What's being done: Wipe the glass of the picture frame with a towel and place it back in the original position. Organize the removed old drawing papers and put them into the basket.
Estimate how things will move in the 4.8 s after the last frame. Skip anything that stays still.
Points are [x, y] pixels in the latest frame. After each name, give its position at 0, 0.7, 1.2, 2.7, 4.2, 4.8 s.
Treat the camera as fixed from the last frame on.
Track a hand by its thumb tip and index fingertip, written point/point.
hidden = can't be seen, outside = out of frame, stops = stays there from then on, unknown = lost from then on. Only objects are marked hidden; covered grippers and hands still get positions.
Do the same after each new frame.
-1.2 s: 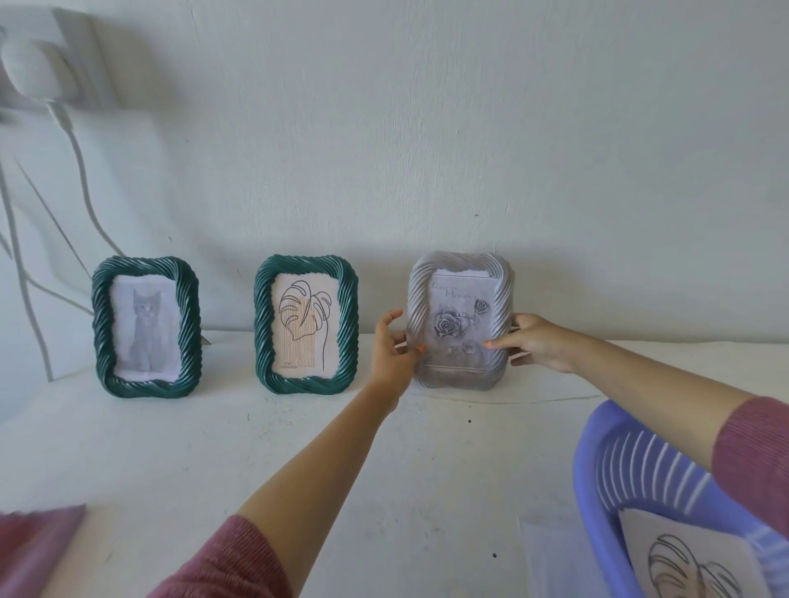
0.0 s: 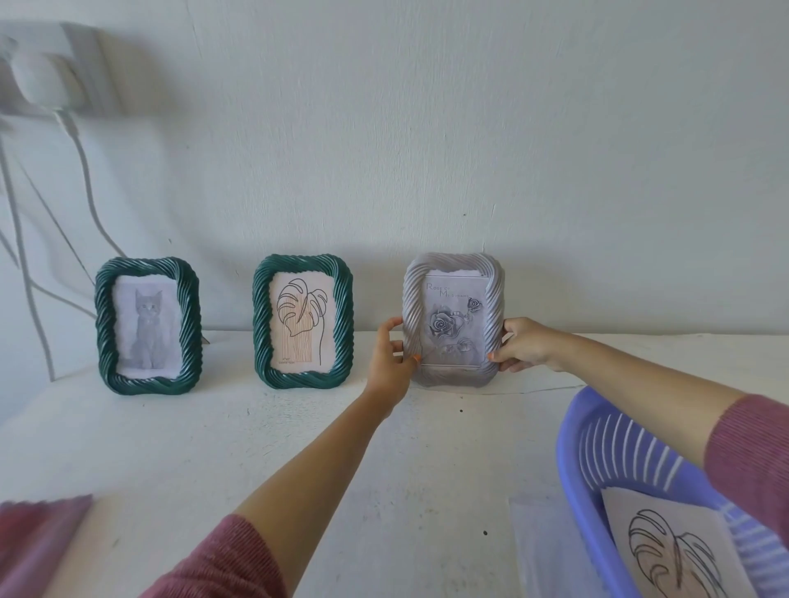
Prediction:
purple plastic basket: [678, 506] [678, 506] [678, 506] [696, 515] [694, 531] [689, 524]
paper with cat drawing: [551, 549] [551, 549] [551, 549] [538, 525] [615, 463] [607, 494]
left hand: [414, 359]/[405, 322] [413, 359]/[405, 322] [401, 362]/[377, 331] outside [629, 559]/[582, 479] [621, 548]/[596, 474]
right hand: [488, 358]/[486, 343] [488, 360]/[488, 345] [503, 355]/[522, 326] outside [771, 569]/[727, 545] [741, 589]/[724, 532]

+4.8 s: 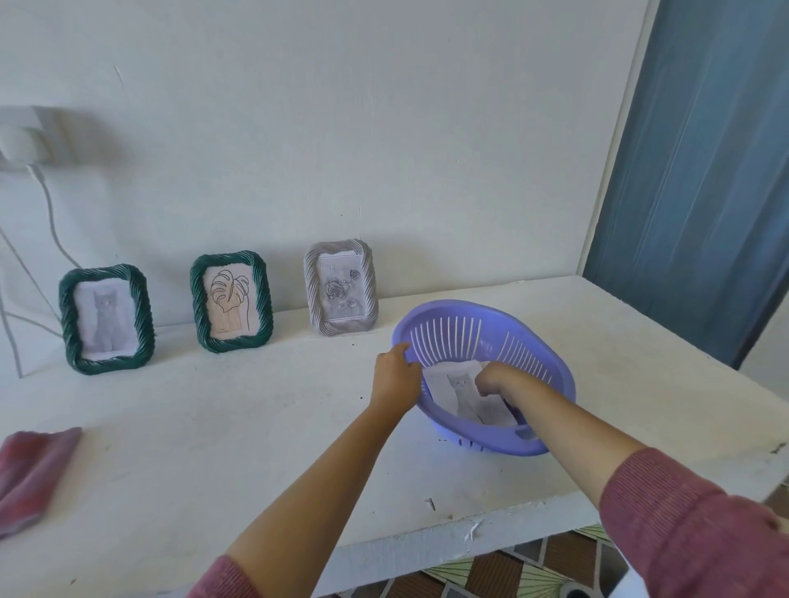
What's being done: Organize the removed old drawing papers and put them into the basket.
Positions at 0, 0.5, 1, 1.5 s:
right hand: [486, 384]/[490, 367] [472, 394]/[489, 377] [466, 389]/[489, 370] [435, 403]/[451, 359]

